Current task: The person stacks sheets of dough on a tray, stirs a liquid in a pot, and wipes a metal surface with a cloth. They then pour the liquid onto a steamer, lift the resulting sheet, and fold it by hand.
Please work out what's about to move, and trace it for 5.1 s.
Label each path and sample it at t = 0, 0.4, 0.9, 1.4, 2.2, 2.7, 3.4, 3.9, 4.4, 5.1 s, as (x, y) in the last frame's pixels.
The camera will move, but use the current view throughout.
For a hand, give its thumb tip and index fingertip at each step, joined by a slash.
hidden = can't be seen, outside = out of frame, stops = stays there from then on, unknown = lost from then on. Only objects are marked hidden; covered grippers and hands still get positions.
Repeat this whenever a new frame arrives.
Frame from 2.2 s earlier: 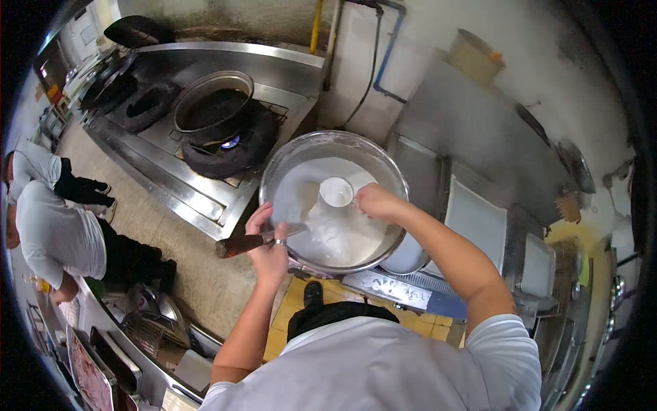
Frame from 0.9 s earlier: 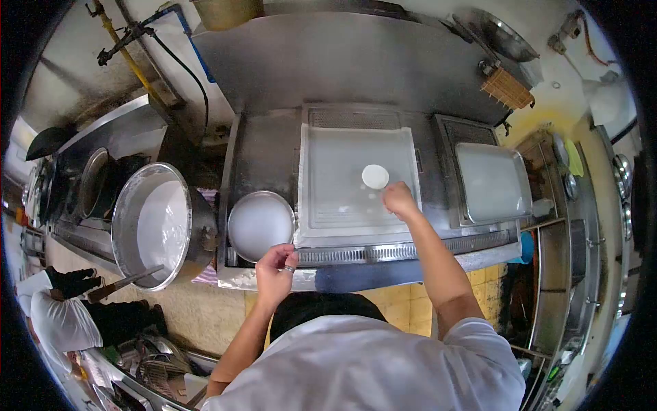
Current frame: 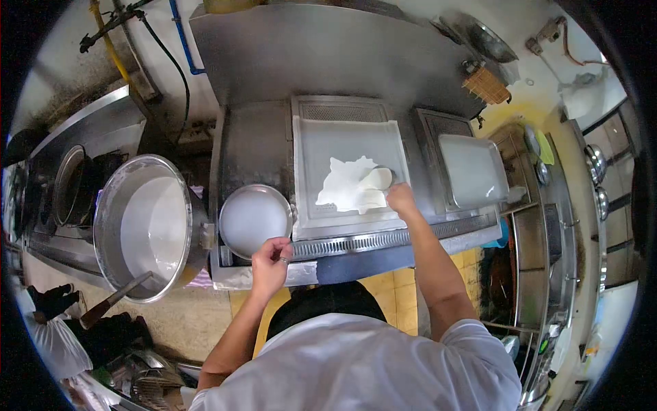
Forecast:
small metal measuring cup with handle: (381, 179) (383, 149) (389, 130) (410, 151) (424, 157) (399, 170) (259, 211) (264, 223) stops
left hand: (290, 247)/(287, 242) (291, 237)/(290, 233) (353, 207)/(331, 187) (360, 149)/(336, 134) (399, 180)/(379, 154) (352, 189)/(339, 173) (254, 253)/(253, 250) (268, 283)/(264, 277) (298, 365)/(289, 364) outside
right hand: (391, 194)/(389, 194) (389, 167)/(388, 164) (400, 161)/(396, 144) (415, 187)/(412, 167) (430, 191)/(426, 173) (411, 203)/(408, 184) (271, 233)/(267, 233) (281, 268)/(281, 260) (299, 360)/(287, 355) outside

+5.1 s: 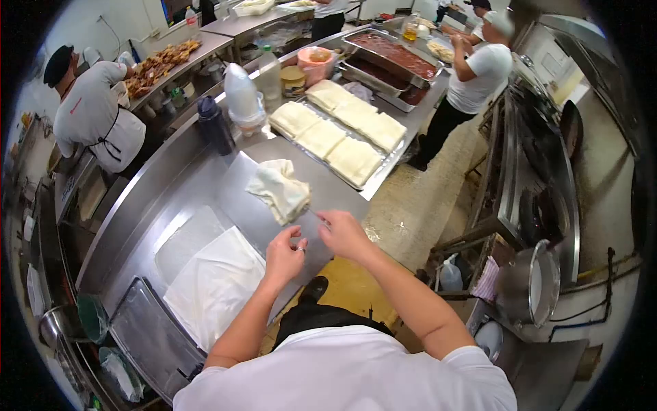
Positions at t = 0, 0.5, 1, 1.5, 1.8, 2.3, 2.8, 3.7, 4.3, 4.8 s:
steel steamer lid: (293, 200) (290, 205) (350, 218) (462, 361) outside outside outside stops
crumpled off-white rag: (279, 189) (269, 183) (338, 207) (467, 368) outside outside outside outside stops
left hand: (305, 242)/(297, 228) (273, 212)/(258, 196) (337, 249)/(335, 222) (451, 399)/(472, 383) outside (482, 409)/(487, 407) (498, 379)/(501, 377) (496, 388)/(498, 388) (484, 395)/(487, 392) (436, 403)/(439, 394)
right hand: (320, 227)/(319, 214) (277, 187)/(285, 180) (348, 230)/(358, 222) (462, 384)/(472, 385) outside outside outside outside (479, 404)/(480, 406) (441, 406)/(443, 402)

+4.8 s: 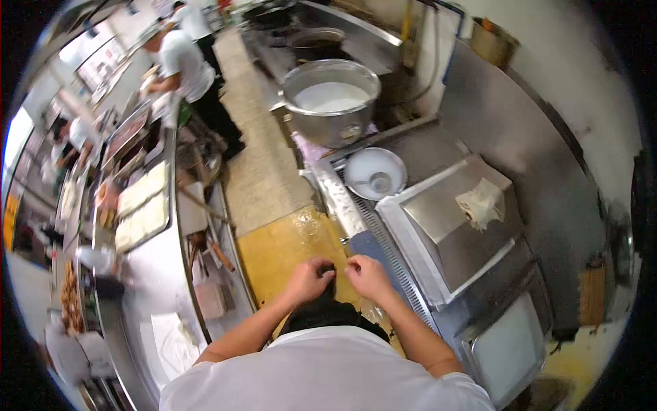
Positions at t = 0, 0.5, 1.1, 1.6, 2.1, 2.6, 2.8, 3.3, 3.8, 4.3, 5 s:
thin white steaming cloth: (174, 344) (174, 344) (174, 344) (181, 356) (177, 356) (188, 348) (197, 346) (232, 350) (306, 340) (310, 331) (471, 387)
left hand: (332, 272)/(329, 263) (246, 321)/(240, 313) (194, 378)/(190, 377) (195, 388)/(189, 384) (184, 391)/(185, 391) (189, 391)/(191, 382) (203, 390)/(209, 386) (257, 399)/(263, 398) (258, 393)/(265, 383) (313, 358)/(320, 360) (500, 388)/(522, 366)
right hand: (347, 269)/(351, 263) (255, 316)/(257, 308) (191, 374)/(192, 368) (184, 380)/(176, 374) (163, 344)/(157, 345) (174, 313)/(172, 316) (193, 309)/(192, 312) (270, 309)/(269, 311) (350, 329)/(346, 330) (351, 388)/(358, 368) outside

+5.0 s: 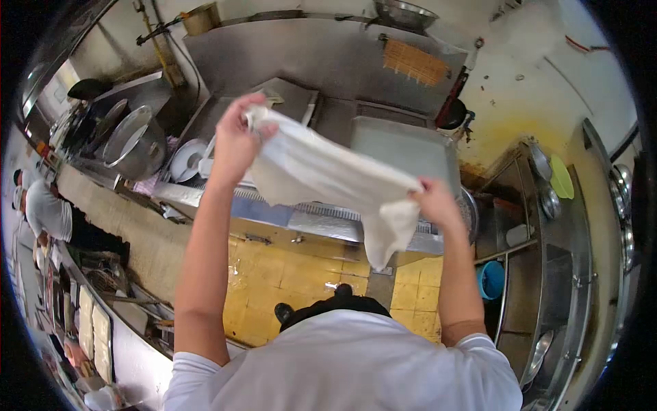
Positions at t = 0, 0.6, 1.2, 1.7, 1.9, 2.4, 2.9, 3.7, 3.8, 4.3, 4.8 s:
thin white steaming cloth: (334, 180) (417, 147) (400, 153) (411, 140) (415, 124) (418, 121) (410, 118) (418, 139) (408, 125) (403, 125) (404, 166)
left hand: (276, 126)/(264, 100) (369, 132)/(368, 132) (369, 177)/(364, 177) (410, 133)/(409, 133) (408, 97)/(411, 95) (401, 95)/(410, 88) (390, 86)/(396, 78) (412, 119)/(419, 114) (394, 92)/(399, 87) (381, 85)/(388, 81) (387, 164)/(381, 164)
right hand: (410, 194)/(411, 189) (450, 175)/(455, 167) (415, 181)/(414, 176) (410, 140)/(406, 136) (419, 150)/(413, 147) (422, 141)/(417, 140) (420, 149)/(414, 146) (412, 136)/(406, 131) (414, 148)/(410, 145) (420, 156)/(418, 154) (431, 179)/(431, 181)

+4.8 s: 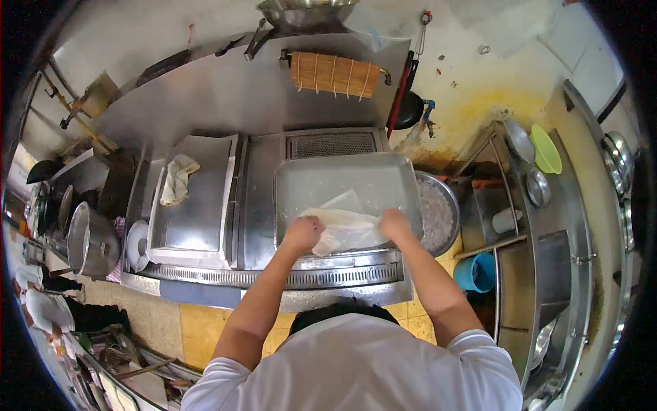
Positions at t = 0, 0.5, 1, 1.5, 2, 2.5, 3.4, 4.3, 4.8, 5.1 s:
thin white steaming cloth: (344, 226) (332, 216) (336, 218) (334, 222) (342, 232) (344, 236) (345, 234) (341, 220) (334, 222) (343, 230)
left hand: (322, 227)/(318, 225) (281, 181)/(284, 168) (283, 192)/(292, 178) (274, 201)/(276, 194) (333, 186)/(338, 177) (335, 203)/(348, 190) (323, 200)/(333, 186) (337, 173)/(338, 168) (255, 205)/(248, 207) (370, 208)/(362, 187)
right hand: (384, 223)/(385, 224) (388, 215)/(385, 210) (380, 208)/(378, 203) (391, 213)/(390, 209) (346, 199)/(342, 197) (342, 206)/(336, 200) (339, 205)/(329, 199) (353, 198)/(349, 199) (414, 200)/(412, 198) (369, 188)/(374, 190)

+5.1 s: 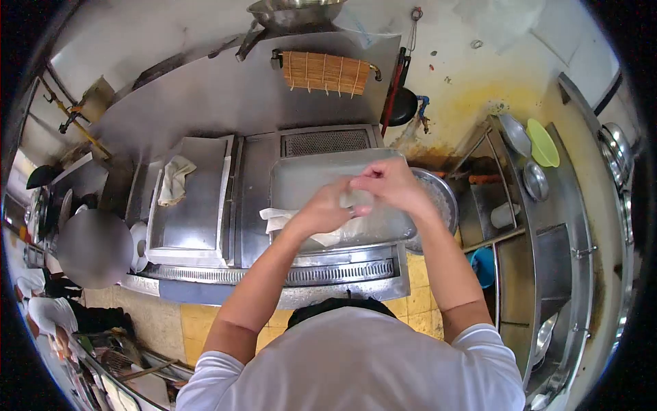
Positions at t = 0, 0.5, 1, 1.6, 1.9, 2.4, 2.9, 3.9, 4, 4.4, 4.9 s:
thin white steaming cloth: (334, 224) (333, 211) (330, 227) (326, 224) (325, 210) (319, 212) (312, 215) (318, 219) (321, 223) (346, 214) (327, 207)
left hand: (360, 202)/(353, 181) (341, 153)/(343, 147) (319, 192)/(333, 182) (317, 221)/(313, 221) (301, 164)/(305, 159) (282, 189)/(293, 171) (275, 177)/(280, 169) (255, 182)/(256, 180) (254, 200)/(252, 199) (351, 188)/(351, 180) (291, 166)/(294, 154)
right hand: (358, 182)/(364, 184) (350, 198)/(342, 195) (337, 207)/(333, 204) (367, 218)/(369, 217) (347, 199)/(343, 197) (357, 212)/(353, 207) (352, 214)/(351, 212) (379, 215)/(377, 213) (382, 213)/(380, 213) (350, 169)/(343, 162) (375, 210)/(371, 206)

